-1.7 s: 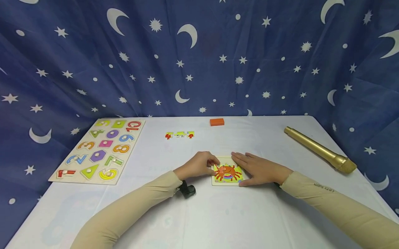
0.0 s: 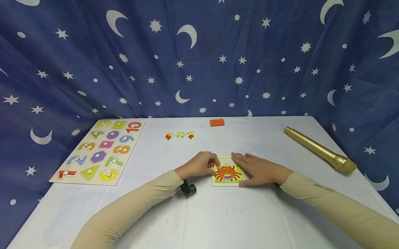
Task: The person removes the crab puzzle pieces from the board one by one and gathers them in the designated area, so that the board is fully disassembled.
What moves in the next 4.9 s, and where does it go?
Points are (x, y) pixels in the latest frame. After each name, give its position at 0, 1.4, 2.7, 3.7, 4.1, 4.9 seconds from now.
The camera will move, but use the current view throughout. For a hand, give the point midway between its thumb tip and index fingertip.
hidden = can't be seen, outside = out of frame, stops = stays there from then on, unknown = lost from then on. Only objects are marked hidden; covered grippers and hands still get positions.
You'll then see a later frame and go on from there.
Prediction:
jigsaw piece with crab's left side: (219, 169) (209, 161) (168, 143) stops
left hand: (217, 171) (207, 161) (165, 143) (164, 143) (175, 142) (222, 163)

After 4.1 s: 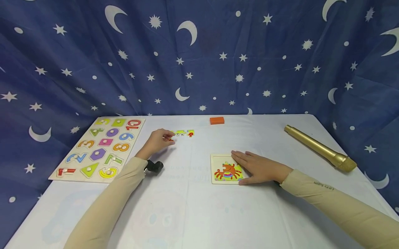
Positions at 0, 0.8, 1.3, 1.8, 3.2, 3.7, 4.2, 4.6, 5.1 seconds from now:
left hand: (175, 140) (222, 161) (227, 165) stops

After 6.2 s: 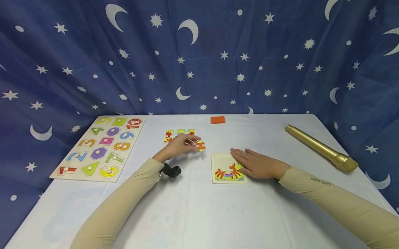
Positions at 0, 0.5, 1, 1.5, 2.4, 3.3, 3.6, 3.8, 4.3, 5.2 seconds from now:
jigsaw piece with orange crab body: (201, 146) (179, 140) stops
left hand: (198, 144) (177, 138) (177, 139) (177, 140) (174, 135) (221, 162) (228, 165) (230, 166) (233, 168) (233, 167)

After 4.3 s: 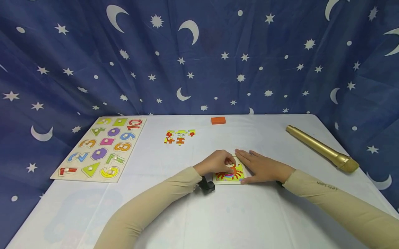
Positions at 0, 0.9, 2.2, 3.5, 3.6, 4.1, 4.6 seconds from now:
jigsaw piece with crab's right side: (238, 168) (238, 168) (238, 168) (237, 165) (235, 163) (207, 143) (191, 139)
left hand: (234, 169) (234, 168) (235, 167) (233, 164) (231, 162) (205, 143) (189, 138)

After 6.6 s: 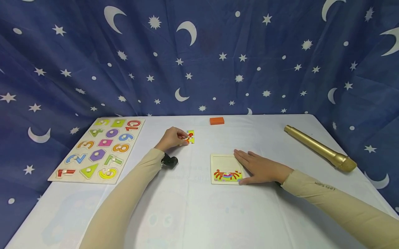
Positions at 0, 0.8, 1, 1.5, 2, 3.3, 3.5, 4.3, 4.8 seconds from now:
jigsaw piece with crab's left legs: (218, 176) (218, 176) (218, 176) (218, 176) (219, 176) (219, 175) (219, 175) (202, 161) (173, 147)
left hand: (187, 140) (204, 158) (211, 166) (218, 175) (218, 176) (219, 176) (219, 176) (201, 162) (173, 147)

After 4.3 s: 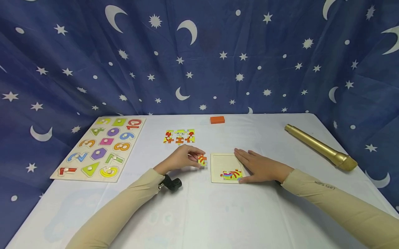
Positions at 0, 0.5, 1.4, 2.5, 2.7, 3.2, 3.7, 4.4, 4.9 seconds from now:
jigsaw piece with crab's left legs: (202, 160) (174, 146) (165, 148) stops
left hand: (202, 161) (174, 146) (163, 148) (169, 144) (182, 142) (220, 156) (225, 173) (226, 177) (226, 177)

